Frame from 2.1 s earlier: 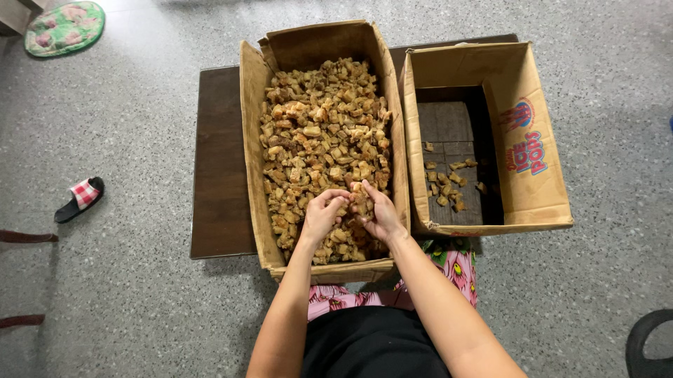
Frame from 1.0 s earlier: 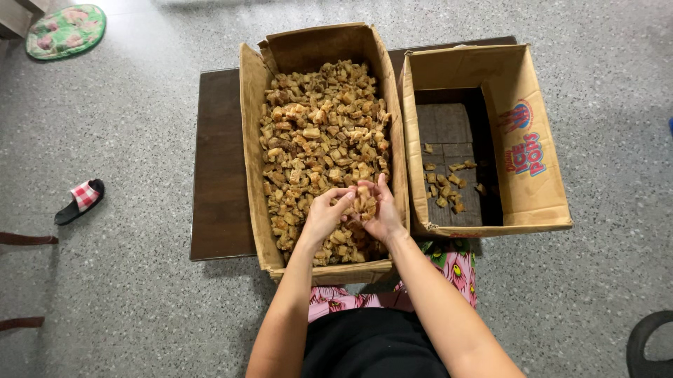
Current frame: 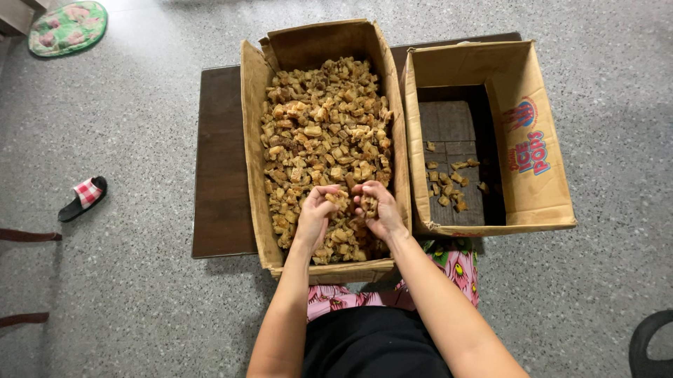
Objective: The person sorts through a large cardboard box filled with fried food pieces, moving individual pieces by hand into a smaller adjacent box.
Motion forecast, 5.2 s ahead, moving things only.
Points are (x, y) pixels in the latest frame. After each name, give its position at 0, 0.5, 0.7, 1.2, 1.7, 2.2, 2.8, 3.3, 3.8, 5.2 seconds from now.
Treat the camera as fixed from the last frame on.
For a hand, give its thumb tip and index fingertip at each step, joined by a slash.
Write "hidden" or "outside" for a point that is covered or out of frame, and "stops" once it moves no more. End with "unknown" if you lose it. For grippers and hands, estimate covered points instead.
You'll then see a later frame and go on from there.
handful of fried food pieces: (352, 204) (350, 207) (353, 203) (348, 201) (356, 200) (357, 200) (362, 192) (417, 171) hidden hidden
left hand: (335, 204)/(335, 190) (338, 207)/(341, 192) (329, 199)/(332, 185) (345, 196)/(345, 187) (329, 189)/(333, 188) (352, 191)/(350, 191) (356, 172)/(369, 176) (298, 187)/(296, 184) (340, 191)/(340, 172) (325, 182)/(337, 185)
right hand: (364, 188)/(363, 185) (354, 192)/(348, 197) (368, 186)/(358, 185) (355, 190)/(344, 191) (368, 183)/(359, 182) (364, 186)/(361, 187) (368, 180)/(360, 173) (439, 147)/(412, 146) (495, 138)/(502, 134) (376, 178)/(362, 188)

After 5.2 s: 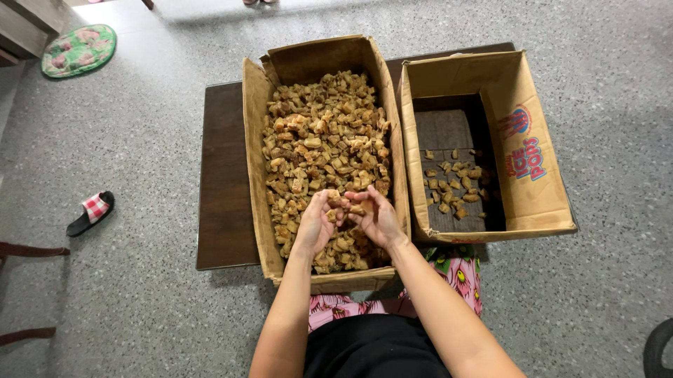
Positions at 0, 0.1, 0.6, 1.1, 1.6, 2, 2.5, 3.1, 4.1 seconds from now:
handful of fried food pieces: (342, 205) (345, 207) (349, 204) (353, 209) (343, 203) (341, 202) (343, 205) (357, 204) (351, 216)
left hand: (323, 192)/(335, 194) (324, 190)/(332, 198) (348, 206)/(339, 185) (348, 205)/(351, 190) (336, 187)/(337, 209) (345, 198)/(339, 203) (326, 185)/(344, 194) (344, 205)/(346, 193) (337, 211)/(344, 205)
right hand: (373, 187)/(359, 196) (365, 190)/(352, 198) (356, 196)/(349, 192) (358, 198)/(352, 199) (347, 203)/(343, 196) (348, 202)/(343, 197) (355, 199)/(345, 201) (377, 184)/(362, 192) (352, 206)/(350, 210)

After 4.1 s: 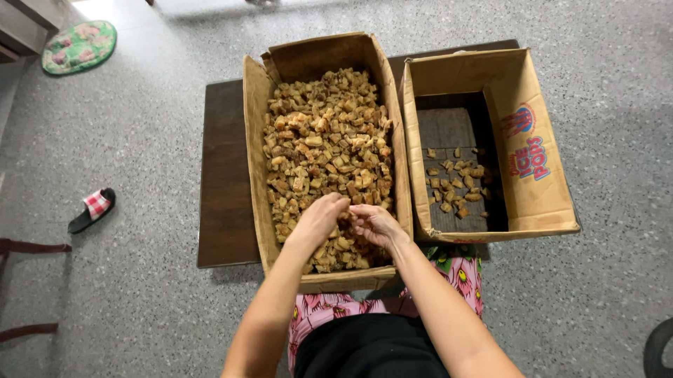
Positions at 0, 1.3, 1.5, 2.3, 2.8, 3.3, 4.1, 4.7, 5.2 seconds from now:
handful of fried food pieces: (352, 215) (356, 207) (347, 207) (354, 199) (353, 211) (352, 209) stops
left hand: (338, 209)/(345, 204) (329, 204)/(329, 202) (319, 194)/(329, 200) (330, 194)/(339, 190) (350, 194)/(348, 194) (345, 192)/(343, 192) (313, 187)/(316, 191) (329, 190)/(336, 191) (339, 193)/(340, 194)
right hand: (353, 205)/(352, 209) (376, 188)/(371, 185) (371, 183)/(358, 185) (370, 184)/(353, 189) (355, 192)/(339, 196) (359, 189)/(341, 193) (365, 196)/(345, 187) (364, 197)/(348, 184) (364, 189)/(348, 192)

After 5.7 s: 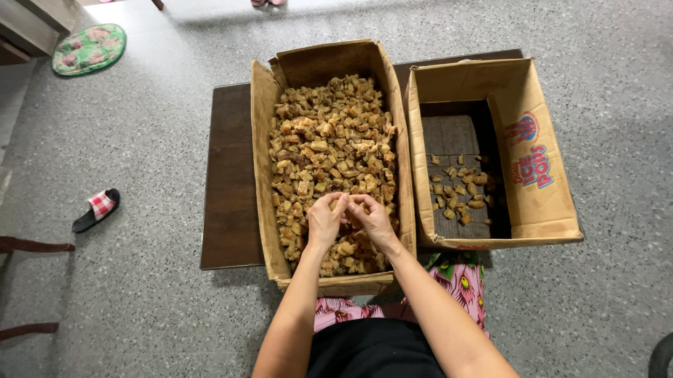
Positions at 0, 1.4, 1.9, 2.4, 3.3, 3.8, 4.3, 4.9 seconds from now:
handful of fried food pieces: (347, 209) (350, 206) (357, 210) (349, 208) (360, 207) (364, 199) (470, 171) hidden
left hand: (346, 195)/(343, 194) (343, 194)/(344, 191) (330, 192)/(335, 192) (335, 193)/(340, 190) (331, 196)/(336, 192) (339, 179)/(343, 173) (344, 196)/(337, 185) (385, 211)/(371, 192)
right hand: (350, 204)/(345, 201) (360, 198)/(351, 199) (372, 195)/(362, 196) (360, 199)/(349, 203) (383, 187)/(370, 189) (379, 183)/(361, 181) (494, 143)/(473, 147) (422, 158)/(428, 147)

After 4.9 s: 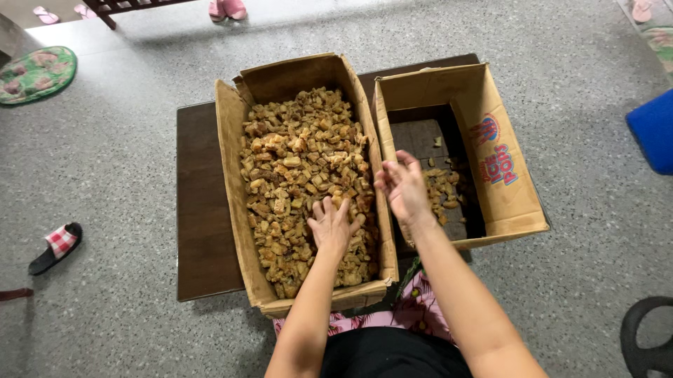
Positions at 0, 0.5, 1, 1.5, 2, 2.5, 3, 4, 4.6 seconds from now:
handful of fried food pieces: hidden (315, 220) (334, 214) (318, 224) (323, 226) (330, 216) (336, 210) (331, 218) (331, 219)
left hand: (361, 220)/(345, 202) (318, 219)/(311, 204) (340, 221)/(335, 206) (292, 221)/(305, 216) (302, 221)/(312, 203) (317, 222)/(317, 206) (336, 221)/(329, 211) (314, 213)/(322, 203) (319, 218)/(323, 207)
right hand: (390, 166)/(395, 154) (353, 198)/(353, 190) (353, 198)/(334, 203) (342, 208)/(329, 200) (342, 206)/(336, 210) (337, 206)/(331, 207) (341, 207)/(336, 207) (344, 208)/(335, 203) (339, 208)/(331, 207)

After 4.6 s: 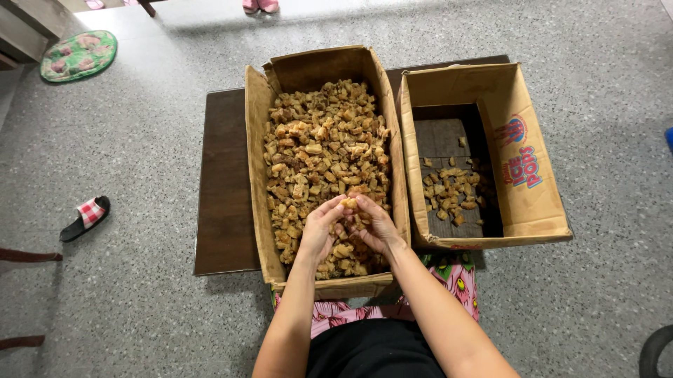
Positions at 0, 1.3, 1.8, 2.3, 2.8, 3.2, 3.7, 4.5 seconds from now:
handful of fried food pieces: (352, 209) (360, 200) (378, 185) (367, 198) (348, 204) (344, 212) (367, 200) hidden
left hand: (340, 206)/(345, 196) (350, 204)/(348, 177) (353, 233)/(355, 222) (318, 194)/(324, 193) (336, 191)/(337, 192) (306, 189)/(315, 187) (329, 188)/(337, 183) (336, 212)/(325, 200)
right hand: (361, 199)/(353, 197) (373, 182)/(355, 187) (386, 166)/(380, 172) (379, 177)/(374, 185) (339, 208)/(338, 202) (352, 197)/(347, 195) (376, 181)/(366, 184) (418, 164)/(427, 154)

